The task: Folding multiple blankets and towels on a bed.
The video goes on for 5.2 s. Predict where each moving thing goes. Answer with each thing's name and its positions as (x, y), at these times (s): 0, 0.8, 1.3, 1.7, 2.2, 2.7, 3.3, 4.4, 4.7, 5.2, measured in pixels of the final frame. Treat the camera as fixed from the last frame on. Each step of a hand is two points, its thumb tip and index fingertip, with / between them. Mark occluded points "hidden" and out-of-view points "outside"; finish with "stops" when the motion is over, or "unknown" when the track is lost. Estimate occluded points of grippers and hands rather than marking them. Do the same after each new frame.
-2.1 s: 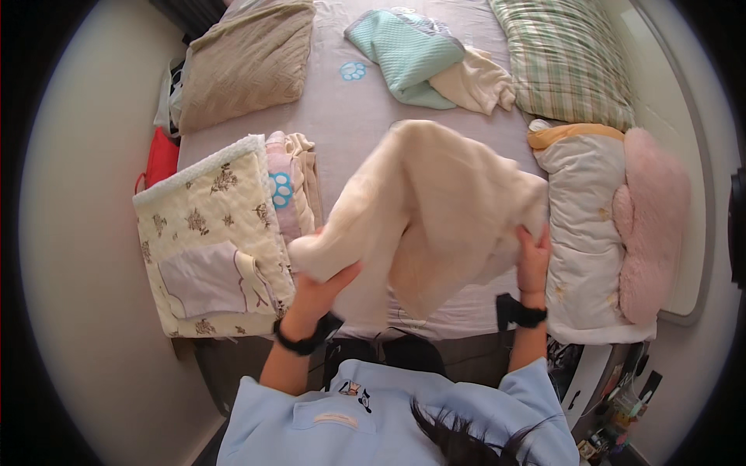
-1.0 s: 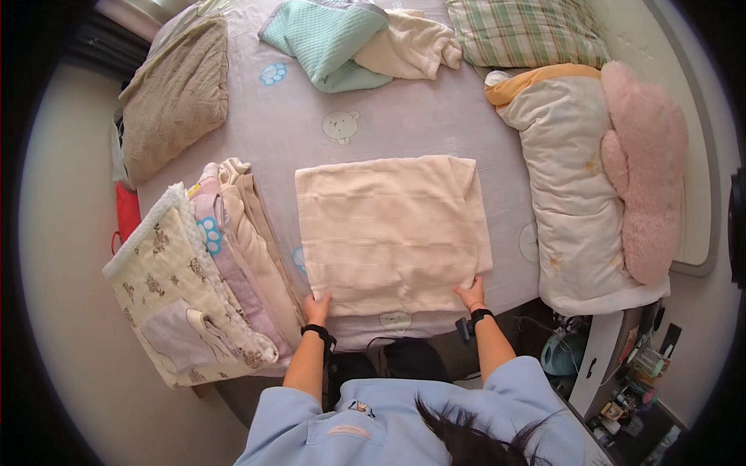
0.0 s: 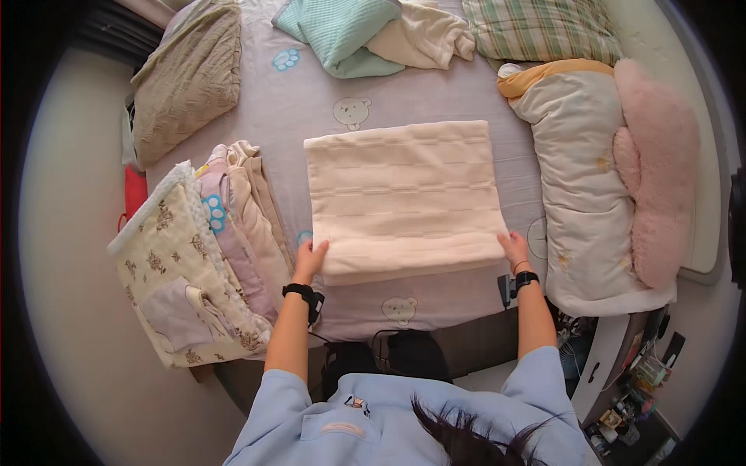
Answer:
cream towel: (404, 200) (398, 134) stops
cream towel: (422, 35) (422, 35) (445, 37) (419, 204) (356, 458) (421, 448) (376, 251) (398, 218) (401, 217) (401, 211)
left hand: (327, 240)/(324, 238) (390, 76)/(396, 53) (431, 51)/(433, 47) outside unknown
right hand: (498, 232)/(501, 231) (450, 209)/(458, 218) (446, 207)/(455, 218) (436, 223)/(437, 202) (383, 456)/(385, 403) unknown

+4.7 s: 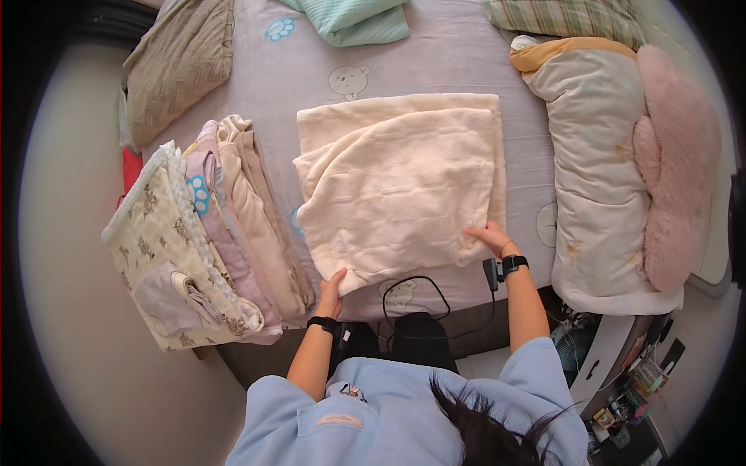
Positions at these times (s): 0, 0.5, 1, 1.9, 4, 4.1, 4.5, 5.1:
cream towel: (399, 196) (398, 189) (402, 186) (504, 124) stops
mint green quilted blanket: (352, 19) (352, 19) (352, 19) (352, 19) (359, 97) (363, 99) (400, 159) (400, 159)
lilac paw-print pillowcase: (175, 299) (175, 299) (175, 299) (175, 299) (175, 299) (175, 299) (175, 299) (195, 266)
left hand: (344, 268)/(342, 262) (327, 270)/(323, 264) (307, 241)/(313, 236) (323, 227)/(305, 222) (266, 207)/(272, 192) (271, 209)/(274, 194) (360, 253)/(366, 249) (181, 306)/(185, 303)
right hand: (467, 224)/(470, 220) (476, 184)/(482, 169) (499, 166)/(501, 163) (510, 218)/(523, 212) (468, 143)/(445, 91) (520, 159)/(501, 106) (532, 245)/(532, 245) (290, 298)/(279, 266)

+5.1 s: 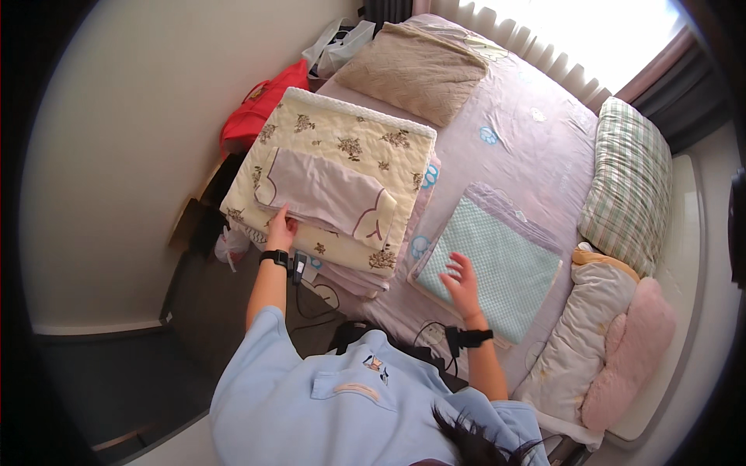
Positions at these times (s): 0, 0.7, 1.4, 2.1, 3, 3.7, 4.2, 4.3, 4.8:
mint green quilted blanket: (492, 266) (492, 266) (492, 266) (492, 266) (492, 266) (529, 289) (537, 290) (540, 294) (570, 283)
lilac paw-print pillowcase: (326, 195) (363, 220) (479, 276) (472, 280) (503, 303) (469, 264) (483, 265) (487, 267) (486, 199)
left hand: (287, 202)/(288, 204) (310, 193)/(316, 188) (438, 270)/(436, 274) (436, 274)/(443, 265) (467, 261)/(467, 258) (440, 245)/(421, 237) (457, 248)/(449, 245) (470, 246)/(464, 238) (481, 121)/(472, 96)
right hand: (443, 273)/(453, 253) (434, 266)/(432, 253) (520, 294)/(517, 294) (515, 291)/(513, 294) (545, 320)/(544, 313) (529, 301)/(526, 304) (523, 311)/(515, 312) (526, 317)/(518, 317) (548, 309)/(540, 290)

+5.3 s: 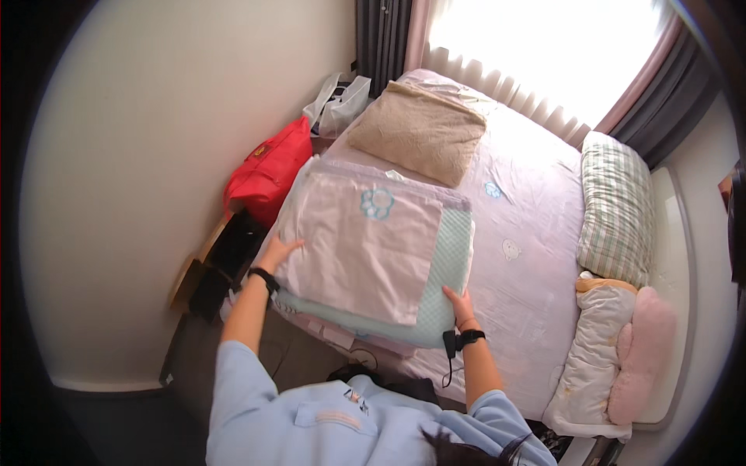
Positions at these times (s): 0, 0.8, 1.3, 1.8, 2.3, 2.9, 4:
mint green quilted blanket: (448, 268) (452, 251) stops
brown plush blanket: (417, 132) (417, 132) (417, 132) (417, 132) (440, 134) (430, 133) (433, 177)
left hand: (304, 239)/(291, 222) (339, 228)/(331, 201) (351, 128)/(355, 135) (390, 145)/(389, 156) (398, 143)/(397, 151) (395, 141)/(396, 144) (391, 192)/(393, 196)
right hand: (446, 285)/(452, 280) (393, 238)/(406, 219) (396, 253)/(410, 236) (392, 252)/(408, 237) (390, 252)/(403, 238) (391, 247)/(404, 233) (413, 249)/(424, 236)

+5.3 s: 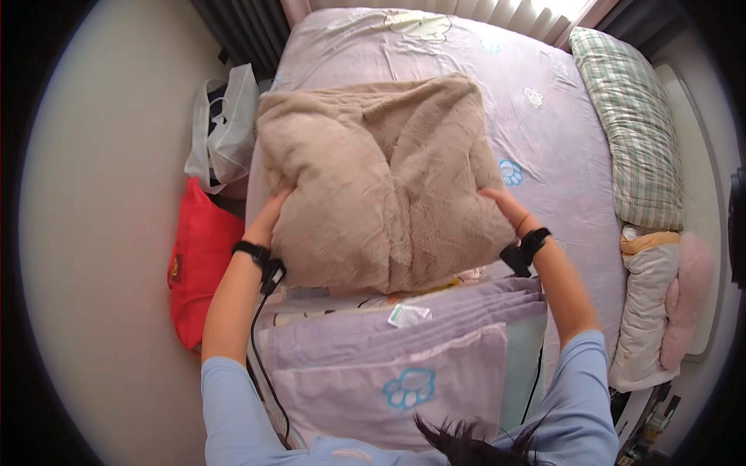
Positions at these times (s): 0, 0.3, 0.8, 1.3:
brown plush blanket: (385, 186) (414, 192) (395, 361) (374, 340)
left hand: (287, 183)/(294, 183) (165, 187)/(214, 171) (267, 448)/(279, 427) (239, 400)/(262, 386)
right hand: (481, 187)/(473, 188) (646, 175)/(629, 139) (536, 403)/(535, 384) (519, 462)/(519, 455)

